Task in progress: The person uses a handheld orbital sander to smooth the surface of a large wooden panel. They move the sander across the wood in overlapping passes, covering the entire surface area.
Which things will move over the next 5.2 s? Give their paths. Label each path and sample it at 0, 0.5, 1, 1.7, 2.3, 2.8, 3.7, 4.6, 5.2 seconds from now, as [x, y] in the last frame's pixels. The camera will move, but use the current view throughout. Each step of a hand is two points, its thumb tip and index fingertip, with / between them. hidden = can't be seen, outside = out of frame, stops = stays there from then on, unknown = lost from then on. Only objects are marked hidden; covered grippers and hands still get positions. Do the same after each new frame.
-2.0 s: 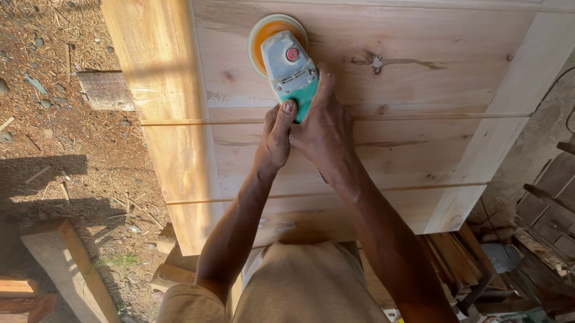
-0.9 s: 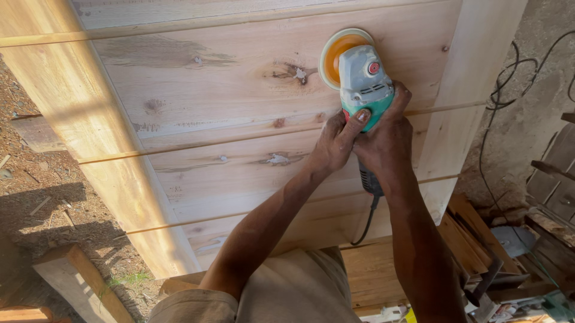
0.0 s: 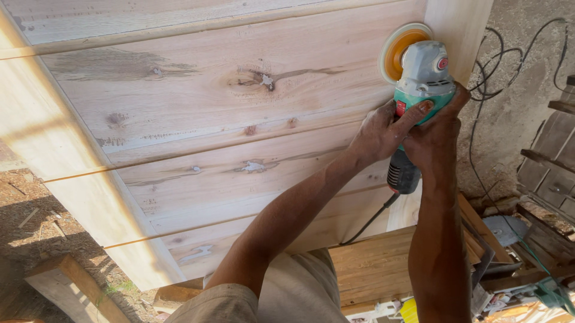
green and grey corded sander with orange disc: [418, 103] [371, 93] [227, 107] [74, 113] [217, 86] [283, 81] [383, 71] [440, 52] [374, 49]
left hand: [425, 106]/[418, 110] [370, 95]/[370, 106] [213, 116]/[244, 103] [56, 134]/[94, 100] [204, 101]/[239, 88] [274, 90]/[299, 92] [383, 75]/[386, 84] [450, 42]/[436, 63] [375, 42]/[375, 64]
right hand: [397, 110]/[452, 80] [345, 104]/[399, 66] [216, 128]/[244, 71] [100, 148]/[90, 72] [209, 114]/[237, 51] [268, 105]/[307, 47] [361, 92]/[418, 43] [418, 58]/[475, 24] [348, 61]/[405, 17]

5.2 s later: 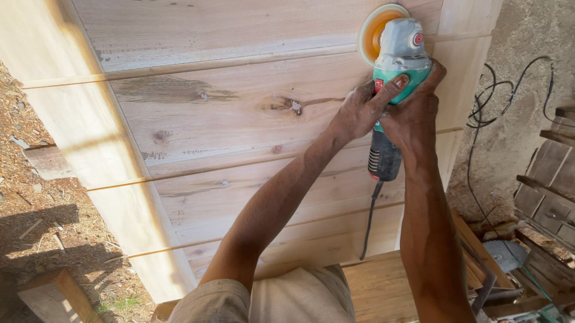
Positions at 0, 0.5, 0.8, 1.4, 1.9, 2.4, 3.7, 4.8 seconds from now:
green and grey corded sander with orange disc: [397, 83] [316, 87] [261, 89] [144, 99] [150, 82] [212, 83] [335, 73] [430, 60]
left hand: [401, 78]/[395, 94] [311, 90]/[323, 102] [250, 94]/[275, 102] [121, 108]/[168, 99] [132, 94]/[179, 80] [197, 89]/[235, 90] [330, 72]/[343, 83] [435, 53]/[425, 73]
right hand: [374, 92]/[425, 59] [298, 102]/[338, 60] [245, 109]/[277, 60] [144, 122]/[153, 62] [154, 109]/[164, 44] [200, 102]/[231, 48] [315, 86]/[360, 44] [408, 67]/[460, 35]

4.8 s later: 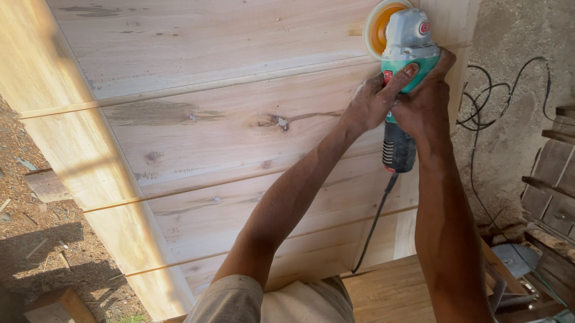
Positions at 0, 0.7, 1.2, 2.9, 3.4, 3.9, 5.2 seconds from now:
green and grey corded sander with orange disc: [406, 76] [381, 65] [298, 93] outside outside [518, 291] [299, 85]
left hand: [408, 71]/[403, 88] [382, 57]/[385, 70] [288, 91]/[308, 99] [292, 278]/[280, 248] [302, 310]/[289, 288] [296, 235]/[288, 212] [303, 97]/[312, 88]
right hand: [385, 84]/[432, 52] [361, 70]/[409, 42] [277, 102]/[321, 62] outside unknown

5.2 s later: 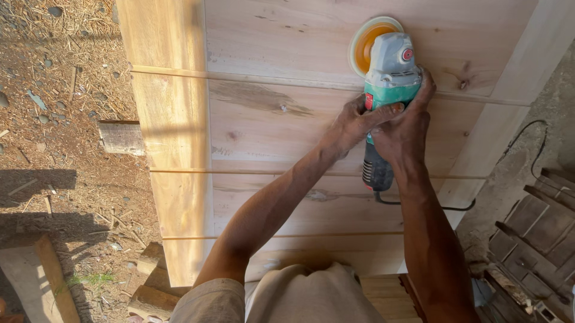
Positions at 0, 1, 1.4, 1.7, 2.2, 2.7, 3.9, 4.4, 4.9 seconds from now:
green and grey corded sander with orange disc: [388, 97] [302, 54] [381, 73] [430, 79] [487, 87] [520, 88] [349, 56] [269, 40] [233, 38]
left hand: [394, 110]/[393, 102] [307, 71]/[320, 61] [386, 89]/[390, 91] [435, 93]/[436, 94] [496, 98]/[487, 102] [515, 109]/[528, 102] [347, 70]/[355, 58] [266, 57]/[282, 49] [232, 56]/[250, 47]
right hand: [367, 109]/[420, 69] [294, 81]/[329, 14] [362, 97]/[410, 45] [409, 96]/[463, 51] [465, 96]/[525, 61] [508, 94]/[558, 74] [331, 72]/[377, 19] [256, 62]/[284, 1] [228, 64]/outside

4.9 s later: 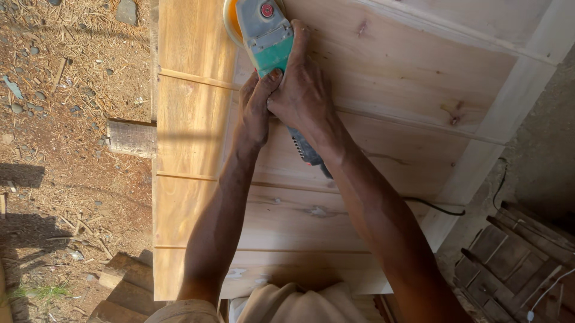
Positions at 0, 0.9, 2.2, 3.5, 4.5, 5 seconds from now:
green and grey corded sander with orange disc: [273, 57] [276, 30] [444, 87] [512, 120] [522, 269] outside
left hand: [271, 75]/[285, 68] [278, 46]/[293, 43] [449, 96]/[443, 95] [495, 139]/[517, 131] [308, 124]/[273, 84] [429, 233]/[416, 211]
right hand: [263, 80]/[297, 19] [269, 51]/outside [427, 95]/[477, 69] [505, 128]/[542, 117] [503, 275]/[566, 251] outside

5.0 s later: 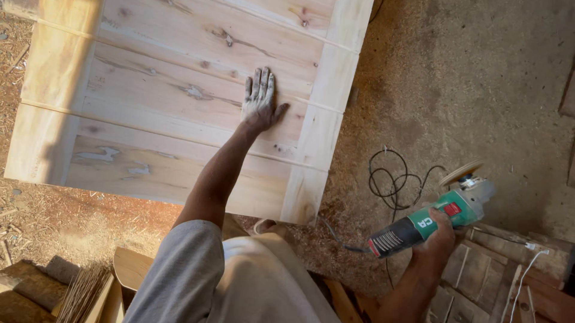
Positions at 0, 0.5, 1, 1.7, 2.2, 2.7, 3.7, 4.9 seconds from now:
green and grey corded sander with orange disc: [437, 218] [491, 254] [553, 154] outside outside outside outside outside
left hand: [286, 103]/[268, 74] [314, 132]/[298, 105] [327, 134]/[300, 121] [446, 75]/[449, 85] [441, 30]/[446, 37] outside/[437, 5] outside outside
right hand: [434, 209]/[450, 197] [499, 250]/[487, 231] [566, 142]/[544, 135] outside outside outside outside outside

